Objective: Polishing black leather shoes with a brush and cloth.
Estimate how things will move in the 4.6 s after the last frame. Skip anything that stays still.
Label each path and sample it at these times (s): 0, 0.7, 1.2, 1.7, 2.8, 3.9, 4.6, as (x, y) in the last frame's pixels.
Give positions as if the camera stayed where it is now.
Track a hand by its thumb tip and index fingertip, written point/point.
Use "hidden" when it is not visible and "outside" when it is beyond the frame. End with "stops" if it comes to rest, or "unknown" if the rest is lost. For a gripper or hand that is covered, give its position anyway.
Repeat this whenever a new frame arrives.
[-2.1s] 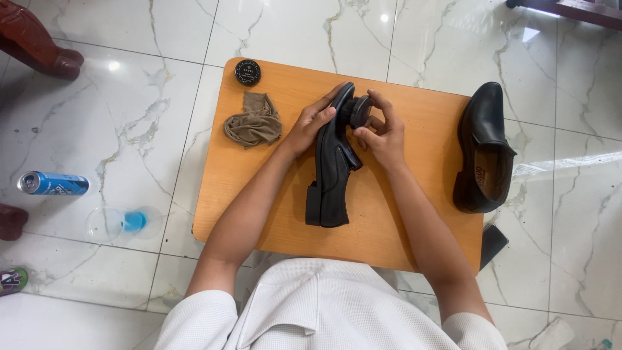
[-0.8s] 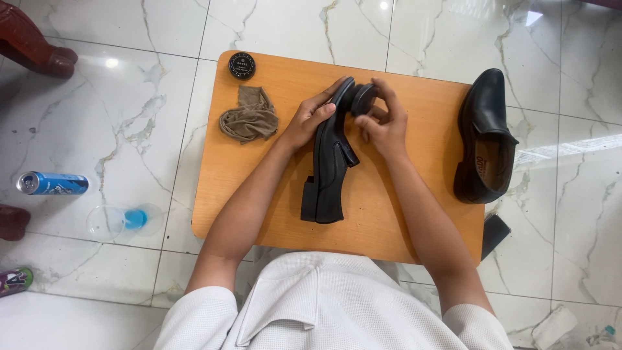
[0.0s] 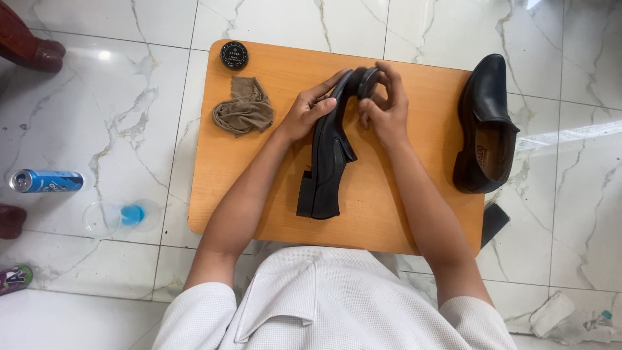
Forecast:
black oval shoe brush: (366, 83) (361, 96) (363, 86) (360, 91) (363, 87) (359, 98) (351, 113)
right hand: (361, 101)/(377, 66) (358, 120)/(368, 74) (358, 99)/(371, 68) (355, 110)/(369, 73) (357, 106)/(372, 66) (368, 97)/(367, 82) (358, 116)/(355, 88)

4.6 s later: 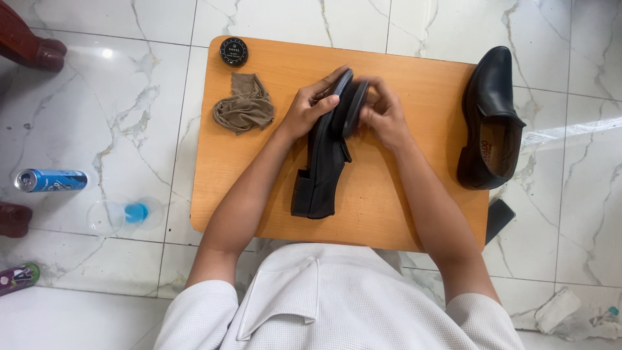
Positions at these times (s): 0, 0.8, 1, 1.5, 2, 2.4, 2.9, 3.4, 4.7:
black oval shoe brush: (352, 108) (352, 108) (359, 96) (358, 96) (357, 102) (347, 124) (347, 121) (348, 121) (375, 74)
left hand: (337, 97)/(346, 68) (339, 94)/(346, 65) (340, 95)/(347, 66) (339, 95)/(348, 65) (339, 94)/(350, 63) (338, 93)/(350, 62) (336, 94)/(348, 62) (335, 96)/(347, 67) (325, 93)/(343, 65)
right hand: (359, 111)/(356, 83) (360, 106)/(358, 80) (367, 96)/(366, 76) (367, 95)/(361, 82) (363, 99)/(359, 81) (353, 123)/(348, 100) (348, 124)/(347, 99) (357, 122)/(351, 108) (391, 70)/(386, 82)

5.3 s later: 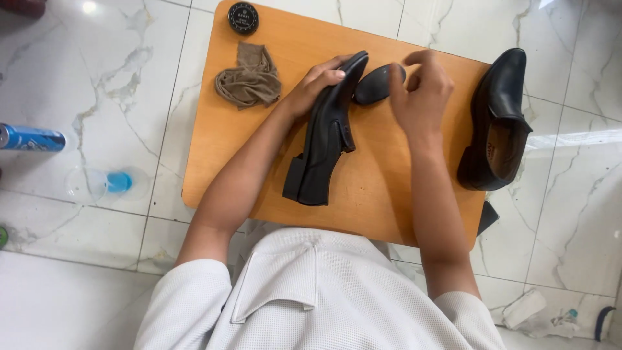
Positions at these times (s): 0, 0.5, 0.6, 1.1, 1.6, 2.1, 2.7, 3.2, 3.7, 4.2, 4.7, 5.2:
black leather loafer: (328, 131) (327, 120) (330, 120) (317, 125) (315, 124) (316, 128) (351, 98) (346, 137) (346, 179) (392, 177) (408, 148) (420, 154)
tan polishing cloth: (249, 80) (254, 70) (263, 74) (453, 56) (318, 76) (312, 83) (356, 143) (385, 148) (381, 177) (411, 158) (425, 123) (422, 113)
left hand: (341, 73)/(362, 57) (338, 61)/(355, 64) (341, 64)/(356, 69) (323, 60)/(348, 78) (341, 99)/(340, 75) (313, 51)/(333, 37) (348, 129)/(355, 68) (378, 167)/(338, 91) (377, 214)/(357, 156) (415, 213)/(376, 123) (422, 178)/(388, 79) (402, 166)/(391, 97)
right hand: (389, 66)/(401, 69) (238, 102)/(237, 91) (244, 98)/(237, 95) (461, 47)/(465, 50) (330, 77)/(341, 83) (320, 89)/(341, 71) (367, 132)/(337, 93) (364, 191)/(349, 163) (362, 202)/(361, 133) (431, 200)/(390, 135) (467, 180)/(385, 104) (433, 164)/(405, 97)

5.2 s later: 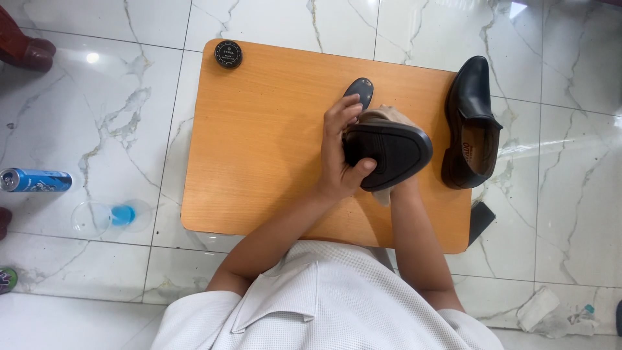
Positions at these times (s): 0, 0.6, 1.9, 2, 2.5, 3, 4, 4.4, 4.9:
black leather loafer: (387, 154) (373, 126) (331, 108) (321, 112) (313, 109) (319, 116) (321, 119) (302, 130) (307, 132)
tan polishing cloth: (384, 117) (408, 141) (367, 134) (369, 128) (324, 141) (333, 143) (333, 146) (318, 153) (323, 157)
left hand: (372, 166)/(356, 106) (376, 176)/(333, 95) (326, 113)/(318, 85) (308, 105)/(312, 88) (297, 105)/(325, 99) (312, 100)/(322, 102) (316, 104)/(322, 103) (295, 115)/(306, 96) (299, 113)/(309, 94)
right hand: (395, 160)/(368, 105) (398, 153)/(376, 110) (361, 136)/(357, 114) (363, 140)/(366, 116) (361, 161)/(318, 126) (337, 130)/(350, 108) (333, 137)/(347, 148) (316, 146)/(330, 154) (324, 147)/(338, 157)

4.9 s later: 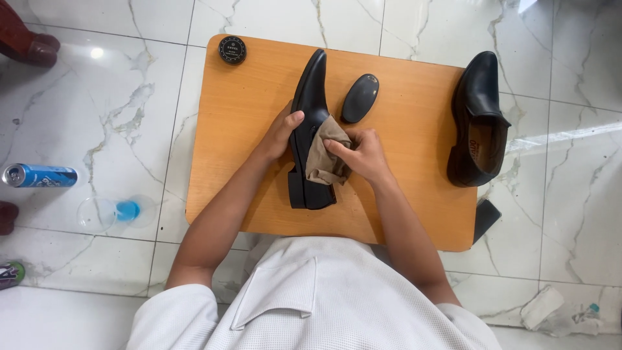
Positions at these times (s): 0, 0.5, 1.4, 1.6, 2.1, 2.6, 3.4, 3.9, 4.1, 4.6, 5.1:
black leather loafer: (310, 128) (311, 131) (310, 131) (317, 134) (312, 139) (312, 142) (307, 135) (303, 128) (308, 135) (304, 112) (322, 118)
tan polishing cloth: (327, 154) (327, 151) (326, 154) (328, 154) (332, 158) (329, 155) (327, 151) (326, 149) (329, 145) (333, 137) (354, 118)
left hand: (302, 109)/(313, 90) (307, 114)/(311, 106) (310, 112)/(310, 100) (315, 124)/(316, 113) (305, 122)/(311, 115) (306, 127)/(314, 113) (298, 120)/(306, 99) (288, 113)/(303, 103) (298, 118)/(316, 105) (272, 96)/(300, 90) (308, 117)/(311, 97)
right hand: (328, 143)/(342, 154) (320, 134)/(335, 144) (323, 134)/(342, 153) (327, 133)/(339, 148) (319, 143)/(335, 154) (317, 144)/(338, 151) (316, 144)/(331, 149) (316, 143)/(332, 153) (319, 139)/(336, 147) (321, 143)/(327, 130) (356, 125)/(335, 118)

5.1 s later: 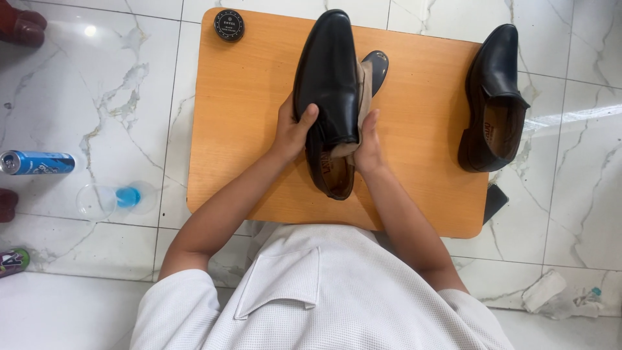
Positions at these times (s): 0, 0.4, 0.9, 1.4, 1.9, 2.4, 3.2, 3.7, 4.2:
black leather loafer: (328, 102) (330, 105) (326, 99) (299, 112) (306, 116) (307, 121) (317, 103) stops
tan polishing cloth: (363, 102) (354, 115) (351, 97) (309, 105) (306, 87) (300, 103) (275, 152) (303, 148) (306, 137)
left hand: (314, 101)/(317, 79) (324, 137)/(311, 64) (309, 110)/(311, 80) (290, 104)/(295, 97) (289, 109)/(281, 112) (303, 102)/(301, 107) (318, 99)/(319, 67) (315, 98)/(313, 68) (321, 110)/(311, 71)
right hand: (365, 109)/(342, 102) (365, 98)/(361, 88) (354, 120)/(348, 69) (305, 100)/(309, 51) (308, 72)/(320, 51) (300, 113)/(309, 71) (273, 192)/(276, 143) (289, 194)/(312, 141) (284, 174)/(325, 115)

